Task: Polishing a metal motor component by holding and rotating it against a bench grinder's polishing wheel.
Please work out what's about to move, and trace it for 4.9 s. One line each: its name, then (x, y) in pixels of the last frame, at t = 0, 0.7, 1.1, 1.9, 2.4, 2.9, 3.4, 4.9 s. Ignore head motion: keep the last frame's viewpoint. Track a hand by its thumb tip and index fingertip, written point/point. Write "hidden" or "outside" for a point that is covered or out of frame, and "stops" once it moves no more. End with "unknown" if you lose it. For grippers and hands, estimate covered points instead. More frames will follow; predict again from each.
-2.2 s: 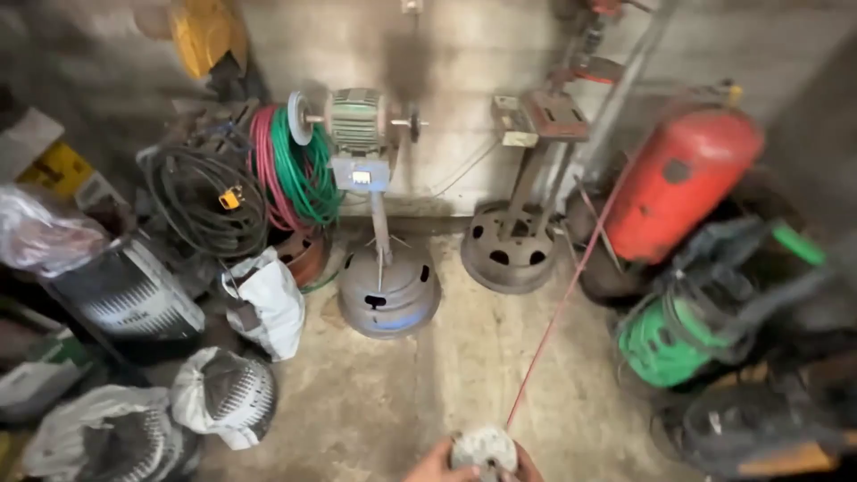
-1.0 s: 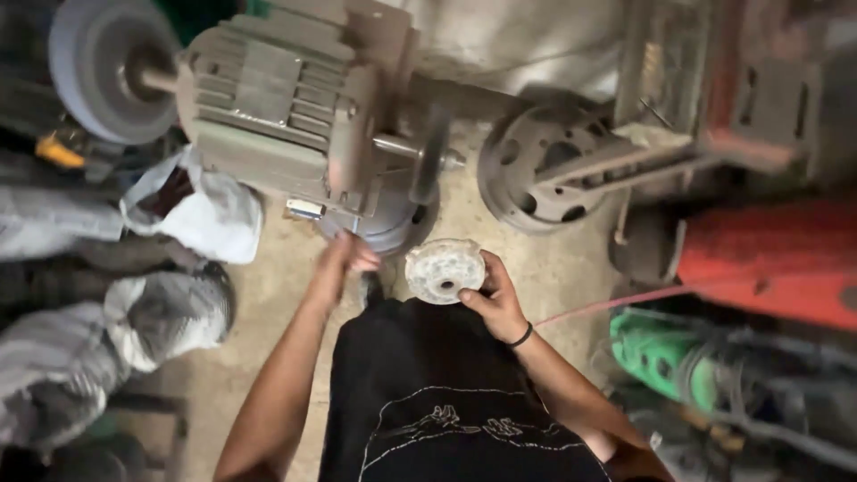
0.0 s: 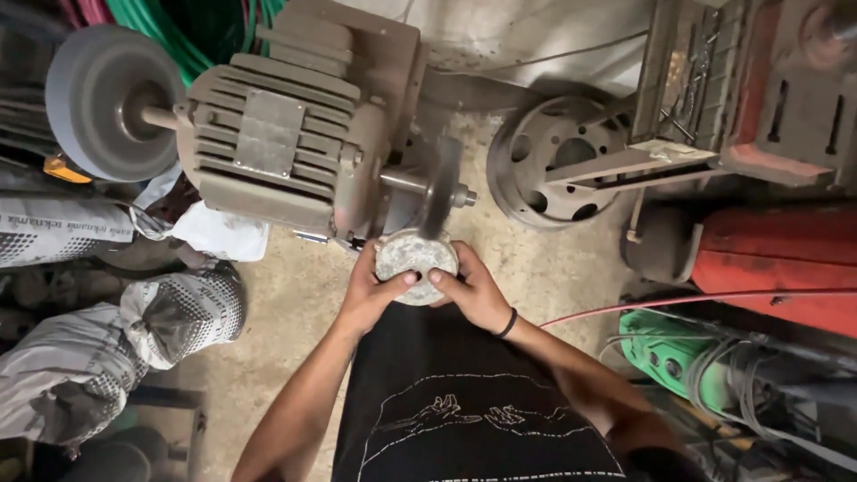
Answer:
round silver metal motor end cover: (416, 266) (435, 261) (448, 259) (406, 273) (426, 271) (442, 266) (412, 259) (426, 263)
left hand: (417, 277)/(399, 246) (438, 269)/(422, 234) (449, 265)/(435, 229) (410, 288)/(385, 256) (429, 287)/(405, 250) (444, 280)/(422, 249) (426, 283)/(395, 255) (450, 279)/(419, 244)
right hand: (432, 271)/(434, 248) (453, 269)/(450, 252) (462, 272)/(461, 255) (417, 284)/(420, 261) (446, 281)/(445, 261) (461, 277)/(470, 248) (437, 259)/(431, 231) (442, 249)/(426, 238)

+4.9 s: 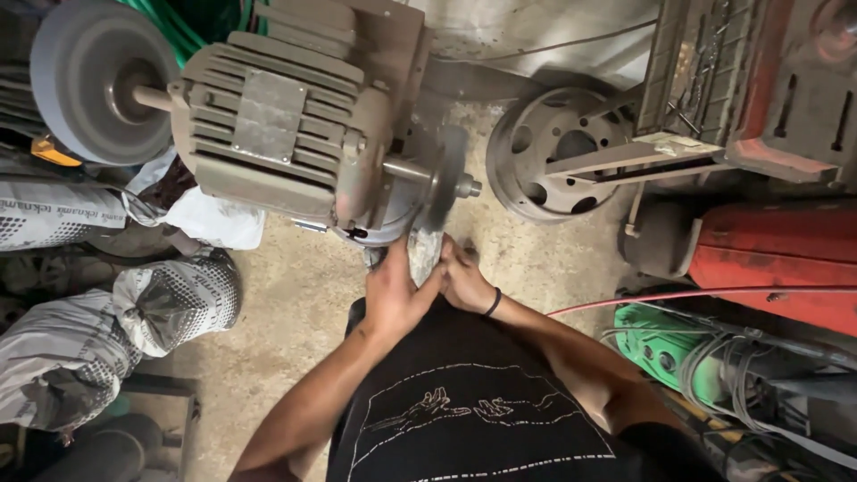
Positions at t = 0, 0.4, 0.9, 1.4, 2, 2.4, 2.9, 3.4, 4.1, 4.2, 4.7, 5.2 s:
round silver metal motor end cover: (424, 253) (420, 262) (424, 254) (425, 240) (428, 238) (429, 238) (426, 251) (413, 267) (430, 261) (439, 258) (420, 260) (418, 258)
left hand: (450, 269)/(417, 233) (443, 278)/(410, 248) (444, 275)/(413, 239) (443, 254)/(416, 233) (446, 250)/(419, 241) (447, 246)/(421, 237) (441, 260)/(418, 248) (418, 289)/(409, 257) (437, 260)/(421, 236) (443, 262)/(423, 234) (424, 285)/(410, 241) (419, 264)/(400, 234)
right hand: (441, 238)/(425, 227) (435, 257)/(420, 235) (444, 244)/(416, 238) (444, 237)/(415, 281) (446, 239)/(431, 253) (442, 233)/(420, 258) (445, 234)/(408, 288) (424, 284)/(422, 242) (448, 258)/(456, 253) (449, 261)/(458, 253) (436, 274)/(439, 240) (440, 264)/(447, 254)

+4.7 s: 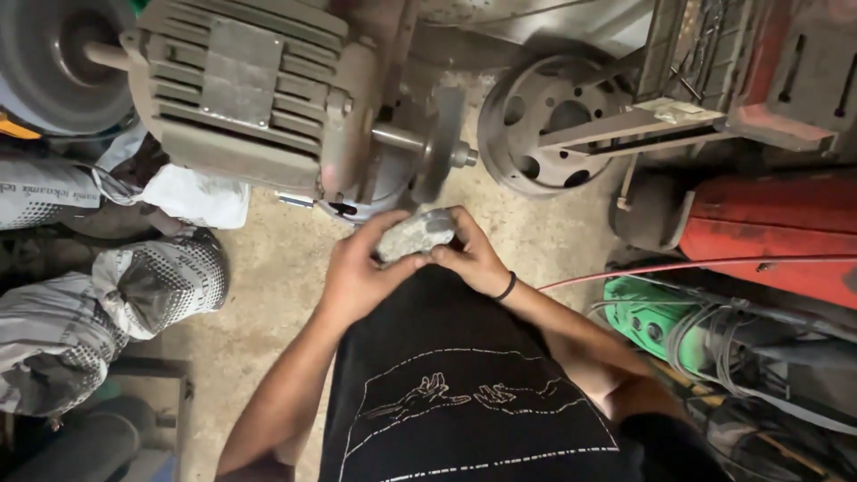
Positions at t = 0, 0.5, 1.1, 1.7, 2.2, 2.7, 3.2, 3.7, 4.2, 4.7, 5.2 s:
round silver metal motor end cover: (416, 236) (414, 234) (426, 230) (415, 241) (412, 239) (414, 233) (416, 225) (419, 216) (413, 244) (409, 236) (423, 235)
left hand: (422, 262)/(406, 216) (416, 241)/(395, 209) (434, 234)/(416, 204) (432, 271)/(410, 235) (433, 261)/(385, 206) (438, 256)/(397, 201) (446, 232)/(408, 185) (446, 217)/(412, 179) (429, 266)/(394, 221) (409, 255)/(385, 233) (436, 232)/(412, 222)
right hand: (433, 250)/(436, 215) (437, 240)/(445, 230) (444, 234)/(450, 230) (435, 249)/(437, 206) (427, 232)/(416, 193) (429, 225)/(417, 195) (438, 217)/(424, 205) (444, 206)/(429, 220) (437, 230)/(427, 206) (416, 254)/(417, 225) (428, 239)/(431, 227)

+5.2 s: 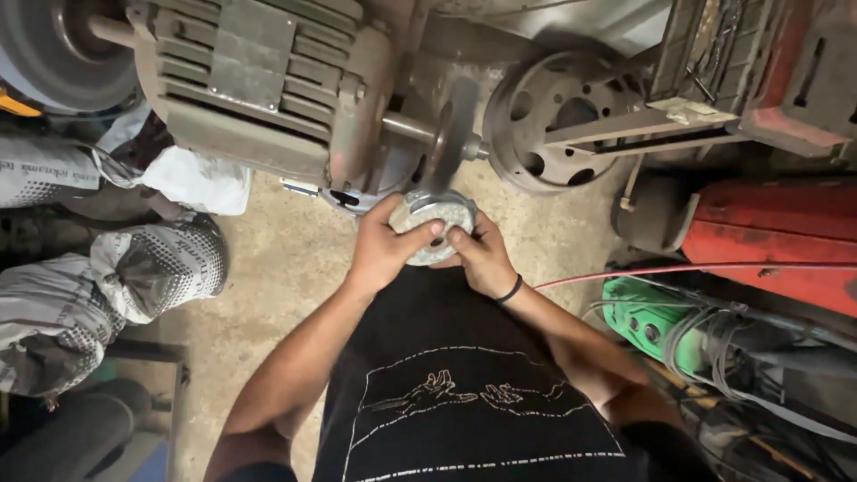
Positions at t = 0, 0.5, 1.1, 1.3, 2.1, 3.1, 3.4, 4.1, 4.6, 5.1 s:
round silver metal motor end cover: (434, 226) (422, 230) (419, 227) (424, 228) (410, 230) (426, 212) (422, 209) (409, 229) (410, 222) (437, 224)
left hand: (447, 224)/(423, 213) (440, 240)/(423, 212) (430, 226)/(411, 203) (436, 226)/(418, 203) (434, 265)/(410, 217) (445, 229)/(428, 188) (441, 230)/(424, 189) (401, 238)/(390, 208) (393, 215)/(384, 188) (432, 219)/(421, 189)
right hand: (439, 231)/(442, 218) (435, 244)/(437, 212) (433, 231)/(441, 218) (437, 230)/(445, 219) (430, 218)/(426, 190) (452, 188)/(414, 227) (448, 199)/(423, 208) (412, 253)/(419, 218) (416, 230)/(418, 204) (449, 233)/(451, 206)

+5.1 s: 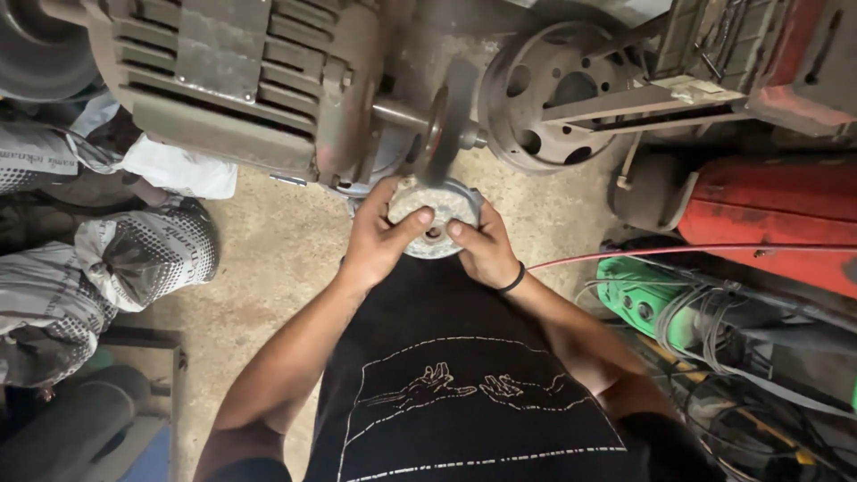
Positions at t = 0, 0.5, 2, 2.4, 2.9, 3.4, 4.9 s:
round silver metal motor end cover: (434, 217) (405, 221) (425, 197) (407, 221) (416, 225) (425, 211) (426, 222)
left hand: (428, 212)/(416, 180) (420, 245)/(386, 202) (448, 212)/(416, 170) (440, 264)/(407, 210) (435, 254)/(416, 207) (454, 231)/(434, 201) (439, 256)/(434, 211)
right hand: (446, 225)/(447, 196) (425, 212)/(424, 174) (454, 183)/(433, 215) (428, 206)/(413, 189) (421, 235)/(422, 166) (428, 200)/(423, 166) (433, 236)/(432, 172)

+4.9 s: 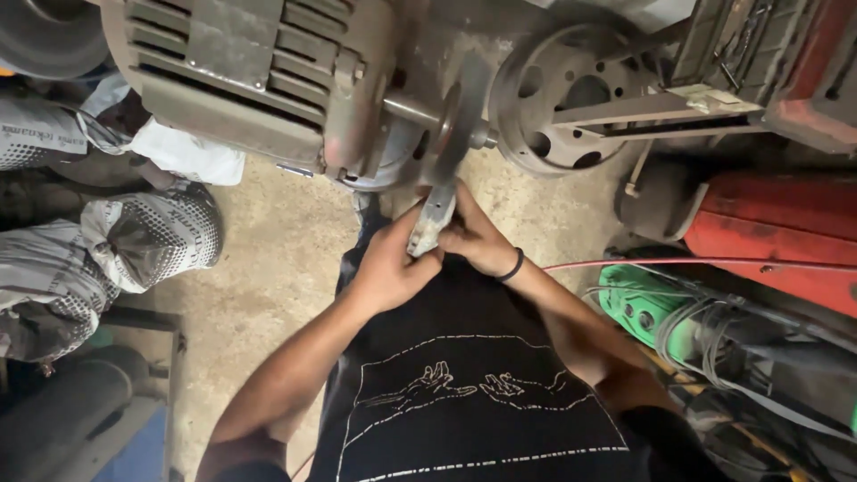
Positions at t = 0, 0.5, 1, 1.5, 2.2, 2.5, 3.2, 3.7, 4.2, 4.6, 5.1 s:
round silver metal motor end cover: (431, 218) (424, 222) (429, 212) (426, 214) (429, 208) (417, 203) (428, 199) (427, 187) (426, 195) (429, 182) (424, 218)
left hand: (443, 254)/(440, 208) (438, 253)/(416, 204) (449, 233)/(428, 188) (430, 237)/(422, 185) (444, 211)/(433, 177) (441, 226)/(420, 193) (449, 219)/(426, 178) (449, 197)/(430, 163) (444, 215)/(424, 178) (448, 199)/(434, 163) (436, 247)/(424, 213)
right hand: (438, 232)/(440, 168) (435, 224)/(433, 172) (451, 196)/(441, 170) (447, 216)/(439, 190) (446, 209)/(449, 209) (442, 198)/(446, 168) (454, 191)/(441, 168) (449, 181)/(422, 198) (449, 177)/(423, 200) (455, 174)/(424, 198) (432, 225)/(436, 170)

